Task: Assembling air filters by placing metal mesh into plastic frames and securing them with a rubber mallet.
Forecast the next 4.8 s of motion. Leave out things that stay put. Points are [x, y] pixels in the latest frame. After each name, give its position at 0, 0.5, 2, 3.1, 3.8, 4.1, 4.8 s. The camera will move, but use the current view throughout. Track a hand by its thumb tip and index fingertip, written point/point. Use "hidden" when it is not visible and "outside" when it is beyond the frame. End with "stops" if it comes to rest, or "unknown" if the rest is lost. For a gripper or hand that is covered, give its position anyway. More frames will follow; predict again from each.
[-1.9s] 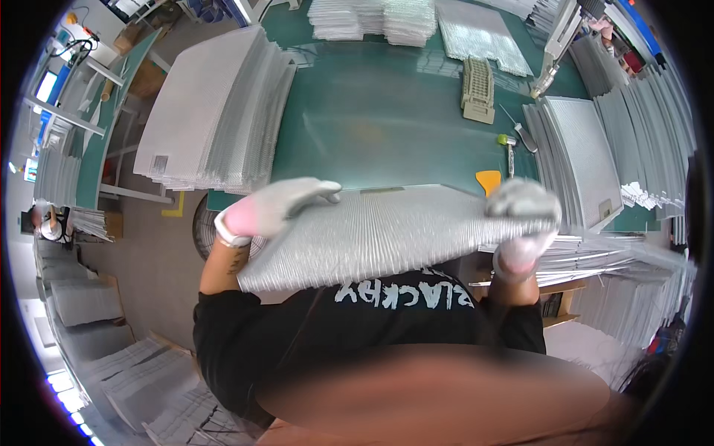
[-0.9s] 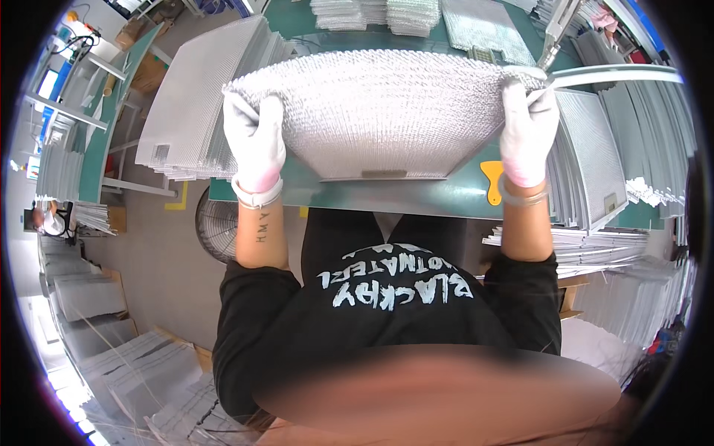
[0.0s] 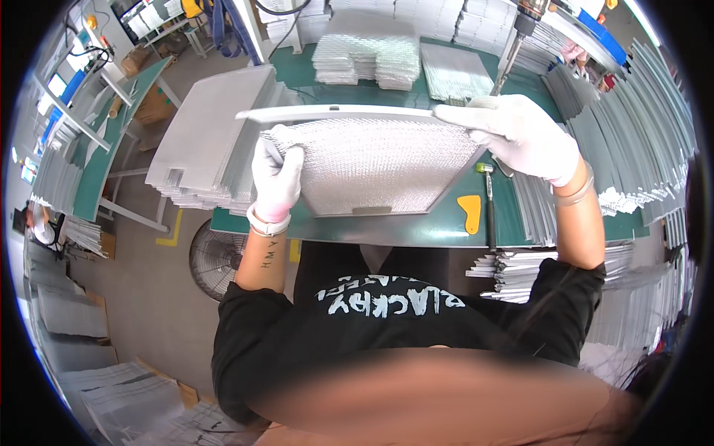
framed metal mesh filter: [374, 163] [365, 167] [366, 156] [372, 134] [368, 132] [374, 128] [373, 126]
mallet with yellow-green head: [490, 206] [490, 206] [490, 206] [525, 165] [494, 204] stops
suspended power drill with feeder attachment: [524, 22] [524, 22] [524, 22] [524, 22] [500, 26] [527, 46] [506, 59]
left hand: [298, 145]/[289, 145] [305, 145]/[303, 130] [281, 118]/[274, 94] [476, 150]/[480, 98] [480, 150]/[474, 131] [483, 141]/[475, 133] [477, 150]/[482, 132]
right hand: [477, 134]/[448, 108] [439, 135]/[395, 114] [469, 122]/[466, 85] [535, 219]/[533, 178] outside outside [534, 20]/[509, 39]

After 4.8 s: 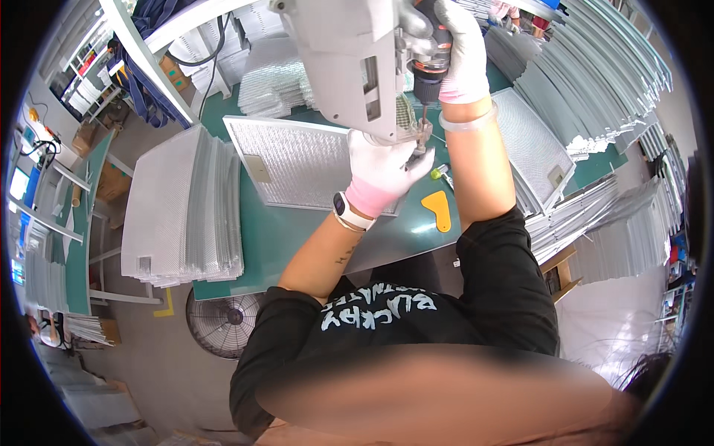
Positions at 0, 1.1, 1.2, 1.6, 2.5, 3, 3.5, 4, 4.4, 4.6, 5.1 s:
framed metal mesh filter: [310, 163] [375, 210] [406, 207] [525, 136] [520, 136] [523, 143] stops
suspended power drill with feeder attachment: [422, 61] outside stops
notched metal mesh sheet: [162, 201] [162, 201] [162, 201] [162, 201] [158, 203] [274, 161] [323, 194] stops
notched metal mesh sheet: hidden hidden hidden [293, 63] [293, 63] [293, 63] [293, 63] [292, 53] [292, 52] [288, 55] [291, 119]
left hand: [424, 154]/[424, 135] [276, 116]/[298, 140] [294, 122]/[323, 129] [199, 227]/[184, 209] [136, 255]/[125, 241] [302, 278]/[263, 246] [284, 113]/[268, 104] [258, 69]/[246, 64] [249, 69]/[235, 66] [247, 76]/[233, 77] [264, 171]/[221, 145]
right hand: outside/[424, 31] [463, 195]/[469, 170] [491, 195]/[499, 171] [574, 175]/[581, 170] [550, 170]/[563, 160] [442, 179]/[446, 157] [364, 207]/[358, 182] [315, 78]/[328, 65] [329, 37]/[347, 21] [327, 47]/[340, 29] [367, 144]/[364, 112]

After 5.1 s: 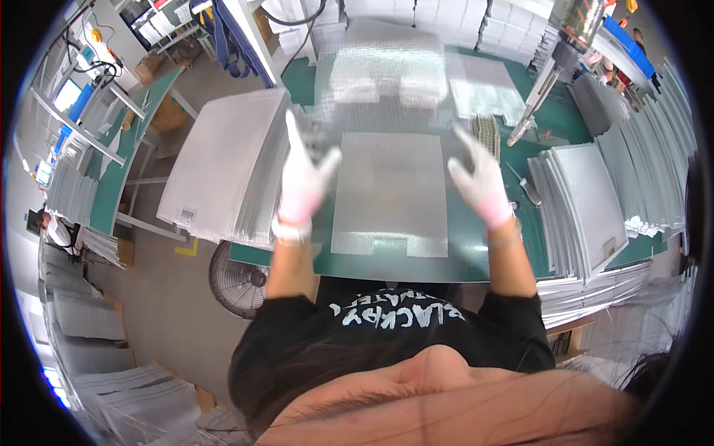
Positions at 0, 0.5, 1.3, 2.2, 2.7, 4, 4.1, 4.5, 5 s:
notched metal mesh sheet: [390, 192] [390, 192] [390, 192] [390, 192] [390, 192] [390, 192] [390, 192] [398, 193] [396, 218]
notched metal mesh sheet: [383, 111] [391, 193] [395, 190] [395, 190] [395, 190] [395, 190] [395, 190] [398, 193] [396, 218]
shiny notched metal mesh sheet: [485, 87] [485, 87] [485, 87] [480, 84] [501, 38] [396, 189] [397, 189] [397, 193] [396, 218]
left hand: [340, 156]/[300, 116] [359, 231]/[340, 201] [355, 232]/[349, 200] unknown
right hand: [453, 161]/[458, 127] [437, 231]/[444, 205] [451, 195]/[458, 174] [456, 108]/[474, 106] [501, 70]/[536, 67] [440, 222]/[459, 193] [440, 221]/[456, 195] [488, 180]/[488, 162] [485, 181]/[487, 174]

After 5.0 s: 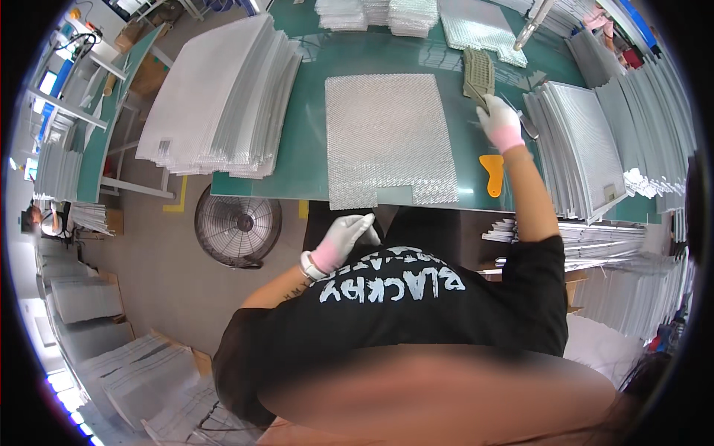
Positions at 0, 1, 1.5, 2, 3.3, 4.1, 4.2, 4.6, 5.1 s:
notched metal mesh sheet: [388, 138] [388, 138] [388, 138] [394, 165] [396, 166] [406, 162] [403, 162] [407, 155] [414, 107]
notched metal mesh sheet: [388, 138] [388, 138] [388, 138] [394, 165] [396, 166] [406, 162] [403, 162] [407, 155] [414, 107]
shiny notched metal mesh sheet: [388, 138] [388, 138] [388, 138] [394, 165] [396, 166] [406, 162] [403, 162] [407, 155] [414, 107]
olive-grey plastic latch: [480, 98] [386, 226] [391, 216] [426, 230] [424, 232] [413, 221] [413, 221] [407, 210] [407, 154]
left hand: [369, 214]/[373, 226] [379, 221]/[385, 225] [382, 232]/[384, 231] [423, 215]/[431, 184] [425, 214]/[428, 186] [369, 150]/[370, 134] [333, 142]/[328, 128] [340, 138]/[339, 119] [392, 145]/[397, 111]
right hand: [481, 112]/[483, 106] [414, 211]/[407, 216] [396, 220]/[386, 226] [436, 218]/[432, 217] [433, 215]/[427, 218] [429, 257]/[417, 251] [460, 203]/[461, 192] [472, 179]/[481, 164] [507, 273]/[505, 260]

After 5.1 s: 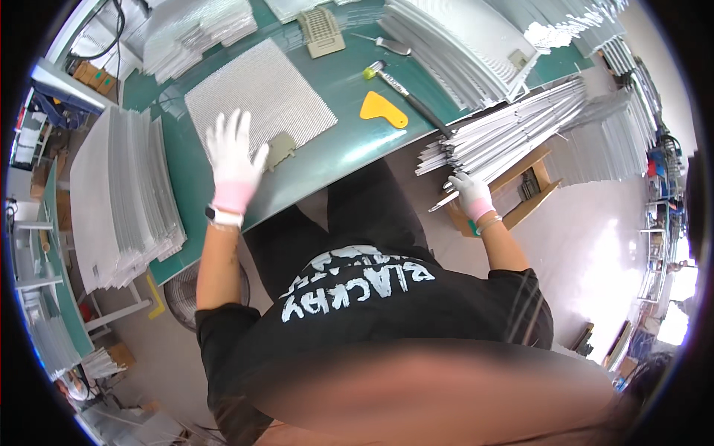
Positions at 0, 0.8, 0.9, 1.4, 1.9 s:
notched metal mesh sheet: [260, 103] [254, 113] [254, 113] [254, 113] [243, 122]
notched metal mesh sheet: [260, 103] [254, 113] [254, 113] [254, 113] [243, 122]
shiny notched metal mesh sheet: [260, 103] [254, 113] [254, 113] [254, 113] [243, 122]
olive-grey plastic latch: [279, 148] [273, 152] [273, 152] [273, 152] [249, 177]
long silver frame strip: [491, 173] [326, 198] [323, 230] [381, 186] [350, 162]
left hand: [267, 148]/[251, 116] [151, 265]/[158, 242] [138, 282]/[151, 264] [259, 238]/[231, 229] [312, 149]/[318, 138]
right hand: [462, 192]/[453, 182] [497, 154]/[475, 145] [534, 144]/[517, 134] [335, 57]/[327, 65] [345, 162]/[342, 132]

